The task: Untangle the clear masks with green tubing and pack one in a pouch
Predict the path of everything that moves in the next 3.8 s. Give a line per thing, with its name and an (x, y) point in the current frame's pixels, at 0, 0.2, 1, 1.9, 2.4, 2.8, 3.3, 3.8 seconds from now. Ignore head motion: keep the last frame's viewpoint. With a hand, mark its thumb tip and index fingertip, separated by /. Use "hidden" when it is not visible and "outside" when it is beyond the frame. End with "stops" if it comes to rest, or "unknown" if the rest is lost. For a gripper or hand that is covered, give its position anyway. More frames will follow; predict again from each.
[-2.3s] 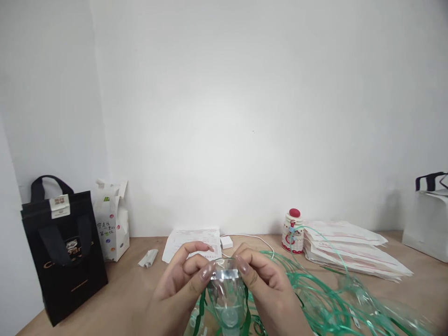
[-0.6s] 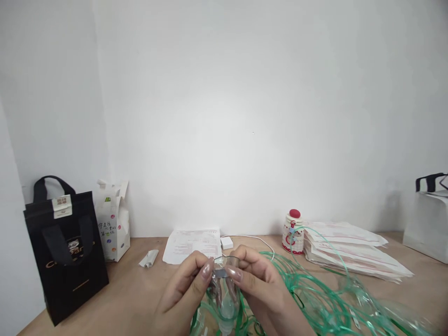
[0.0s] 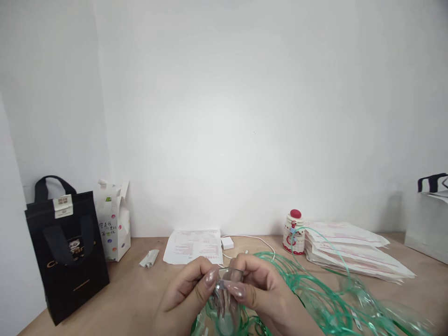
left hand: (217, 270)/(216, 296) (216, 272)/(218, 296) (216, 277)/(220, 295) (222, 276)/(220, 298) (221, 275)/(221, 294) (220, 270)/(219, 292) (226, 275)/(224, 303) (221, 265)/(219, 291)
right hand: (229, 283)/(237, 289) (230, 289)/(238, 293) (232, 295)/(237, 297) (226, 290)/(229, 294) (227, 290)/(230, 291) (235, 261)/(233, 279) (231, 259)/(231, 279) (231, 258)/(231, 282)

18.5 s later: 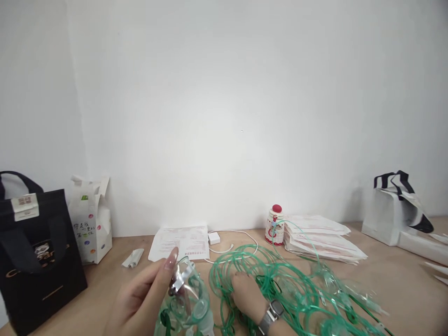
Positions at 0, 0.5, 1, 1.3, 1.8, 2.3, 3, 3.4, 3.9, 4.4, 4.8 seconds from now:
clear oxygen mask with green strap: (188, 297) (189, 284) (190, 274) (190, 269) (189, 253) (202, 256) (175, 251) (175, 251) (175, 249) (178, 252) (181, 254)
coiled green tubing: (237, 278) (238, 267) (255, 236) (238, 237) (221, 250) (210, 253) (208, 266) (208, 272) (214, 278) (231, 280) (223, 291)
right hand: (229, 285)/(230, 281) (242, 235)/(243, 241) (277, 216)/(274, 223) (269, 217)/(263, 223) (246, 227)/(240, 233) (231, 235)/(235, 254) (232, 230)/(223, 247) (232, 234)/(233, 254) (225, 246)/(219, 261) (237, 244)/(236, 258) (232, 252)/(232, 265)

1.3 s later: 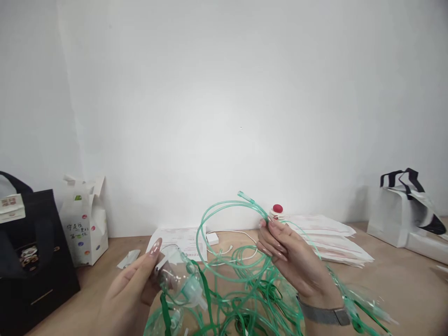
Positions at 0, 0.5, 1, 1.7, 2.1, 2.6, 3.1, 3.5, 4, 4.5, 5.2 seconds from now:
clear oxygen mask with green strap: (178, 277) (179, 258) (192, 263) (162, 258) (162, 257) (161, 256) (165, 259) (168, 261) (163, 261) (156, 261) (164, 279)
coiled green tubing: (233, 241) (214, 256) (201, 260) (198, 274) (198, 281) (204, 289) (224, 290) (213, 304) (209, 306) (210, 304) (213, 301)
left hand: (165, 249)/(170, 259) (166, 251)/(165, 240) (175, 247)/(187, 251) (175, 258)/(170, 248) unknown
right hand: (267, 219)/(261, 225) (242, 231)/(236, 237) (224, 240)/(228, 261) (226, 234)/(216, 252) (225, 238)/(226, 261) (217, 253)/(211, 269) (231, 249)/(230, 265) (224, 260)/(225, 274) (221, 260)/(219, 270) (221, 262)/(218, 269) (222, 262)/(220, 272)

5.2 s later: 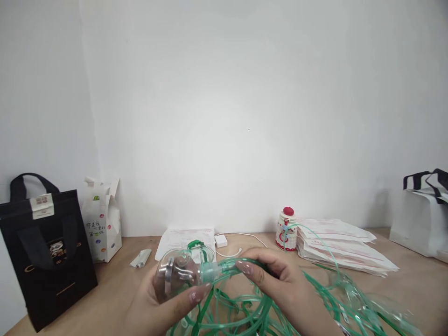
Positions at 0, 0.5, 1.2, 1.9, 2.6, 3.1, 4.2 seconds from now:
clear oxygen mask with green strap: (181, 274) (181, 266) (193, 261) (194, 259) (192, 261) (202, 266) (199, 259)
coiled green tubing: (227, 299) (224, 300) (236, 304) (228, 301) (231, 308) (236, 306) (230, 300)
left hand: (205, 279)/(196, 271) (200, 274)/(190, 262) (200, 272)/(211, 246) (197, 267)/(212, 247) (195, 270)/(211, 254) (202, 270)/(214, 256) (201, 268)/(213, 251)
right hand: (236, 261)/(233, 271) (231, 258)/(232, 274) (236, 258)/(237, 275) (229, 258)/(228, 275) (228, 261)/(224, 278) (231, 255)/(235, 276) (227, 253)/(226, 273)

